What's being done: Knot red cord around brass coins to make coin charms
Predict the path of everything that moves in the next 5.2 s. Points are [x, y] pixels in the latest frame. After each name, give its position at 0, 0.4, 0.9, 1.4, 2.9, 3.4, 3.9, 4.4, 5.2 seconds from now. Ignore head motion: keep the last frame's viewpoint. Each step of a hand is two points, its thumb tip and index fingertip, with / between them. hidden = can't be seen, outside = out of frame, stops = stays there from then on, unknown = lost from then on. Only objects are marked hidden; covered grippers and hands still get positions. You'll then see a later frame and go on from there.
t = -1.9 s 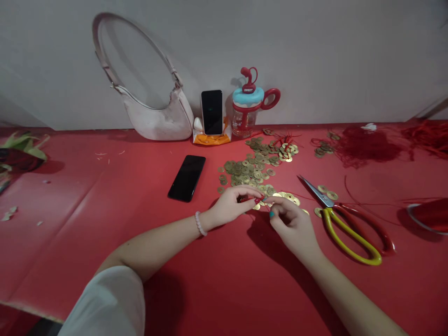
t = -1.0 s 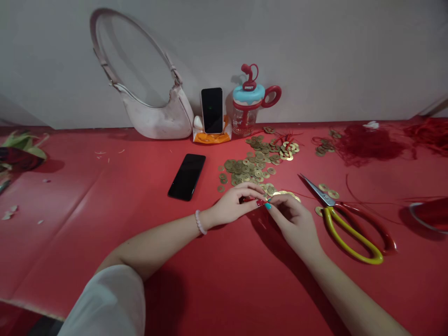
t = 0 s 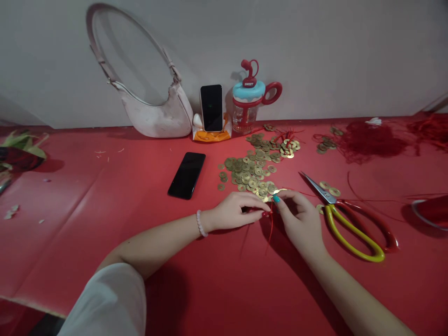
brass coin charm with red cord: [266, 213] [258, 203] [255, 202] [251, 190] [259, 201] [260, 202] [259, 204] [261, 199] [259, 197]
left hand: [264, 213]/[272, 215] [259, 206]/[267, 203] [257, 204]/[264, 200] [252, 191]/[255, 186] [258, 203]/[266, 200] [259, 201]/[267, 201] [262, 209]/[268, 209] [260, 199]/[266, 198] [261, 197]/[265, 194]
right hand: [275, 198]/[274, 198] [271, 208]/[268, 198] [275, 209]/[265, 208] [278, 204]/[272, 203] [269, 204]/[266, 204] [270, 204]/[265, 202] [274, 204]/[266, 203] [262, 212]/[258, 217] [274, 206]/[263, 203]

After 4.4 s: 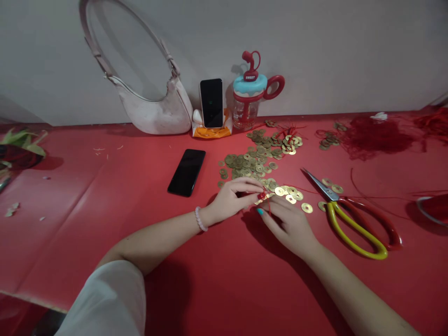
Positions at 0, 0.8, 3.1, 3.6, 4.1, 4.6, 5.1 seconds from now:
right hand: [263, 210]/[258, 214] [275, 203]/[264, 200] unknown

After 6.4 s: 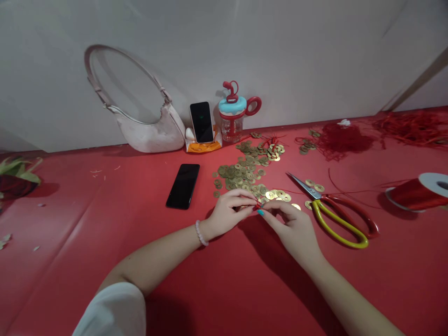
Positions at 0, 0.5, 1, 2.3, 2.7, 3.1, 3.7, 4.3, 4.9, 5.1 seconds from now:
brass coin charm with red cord: [256, 207] [255, 209] [263, 217] [262, 217] [256, 209] [252, 204] [251, 203] [252, 205] [256, 207] [257, 209]
left hand: [254, 206]/[260, 206] [255, 209]/[261, 208] [261, 219]/[267, 220] [260, 216]/[267, 216] [257, 209]/[263, 208] [254, 205]/[259, 203] [253, 204]/[259, 202] [254, 205]/[261, 203] [256, 208]/[262, 204] [257, 210]/[264, 206]
right hand: [262, 210]/[262, 211] [263, 212]/[257, 212] [265, 206]/[266, 206] [264, 205]/[264, 203] [264, 207]/[262, 203] [263, 212]/[260, 209] [270, 219]/[260, 206] [270, 214]/[259, 201] [266, 206]/[264, 206] [266, 205]/[265, 206]

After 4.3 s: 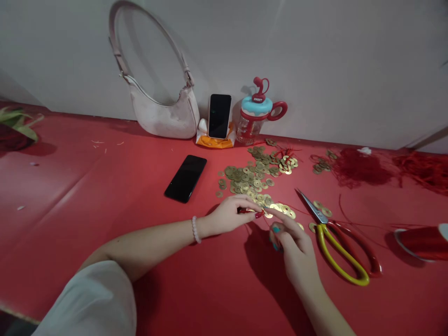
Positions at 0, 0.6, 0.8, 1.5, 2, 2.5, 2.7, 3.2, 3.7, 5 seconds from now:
brass coin charm with red cord: [255, 214] [259, 217] [260, 219] [262, 222] [264, 232] [265, 233] [261, 231] [259, 227] [253, 218] [256, 223]
left hand: [258, 215]/[265, 214] [259, 218]/[266, 215] [260, 220]/[268, 218] [260, 222]/[268, 221] [262, 232]/[270, 235] [262, 235]/[267, 234] [260, 231]/[266, 229] [256, 230]/[264, 226] [255, 222]/[261, 220] [256, 226]/[263, 227]
right hand: [273, 228]/[264, 211] [271, 219]/[267, 218] [271, 218]/[269, 218] [271, 218]/[269, 218] [274, 218]/[272, 218] [273, 218]/[270, 216] [272, 224]/[269, 213] [272, 227]/[267, 223] [274, 227]/[272, 224] [272, 223]/[265, 222]

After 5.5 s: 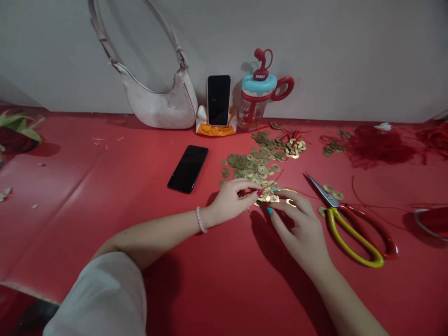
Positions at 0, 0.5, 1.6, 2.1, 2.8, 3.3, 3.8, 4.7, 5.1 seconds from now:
brass coin charm with red cord: [259, 193] [261, 201] [262, 204] [262, 205] [269, 214] [264, 199] [266, 201] [268, 205] [268, 206]
left hand: [258, 192]/[264, 190] [260, 202]/[268, 201] [265, 206]/[273, 206] [262, 206]/[272, 207] [269, 216]/[275, 218] [263, 198]/[270, 196] [271, 202]/[274, 197] [271, 206]/[276, 201] [269, 206]/[278, 205]
right hand: [273, 210]/[267, 205] [279, 211]/[268, 206] [276, 208]/[273, 208] [275, 208]/[272, 208] [280, 207]/[276, 205] [267, 217]/[259, 216] [272, 212]/[263, 209] [271, 212]/[269, 210] [270, 211]/[271, 212]

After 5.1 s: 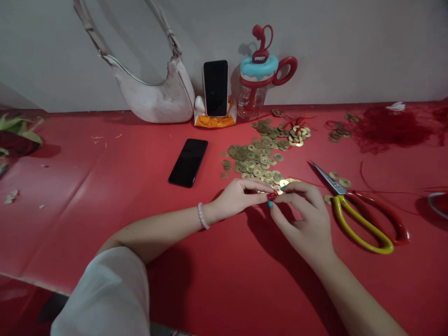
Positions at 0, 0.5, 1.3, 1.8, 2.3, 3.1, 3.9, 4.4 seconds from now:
right hand: [274, 202]/[274, 202] [277, 202]/[277, 204] [280, 202]/[278, 195] [280, 202]/[278, 196] [283, 200]/[277, 196] [273, 200]/[273, 202] [277, 200]/[281, 197] [281, 200]/[277, 197]

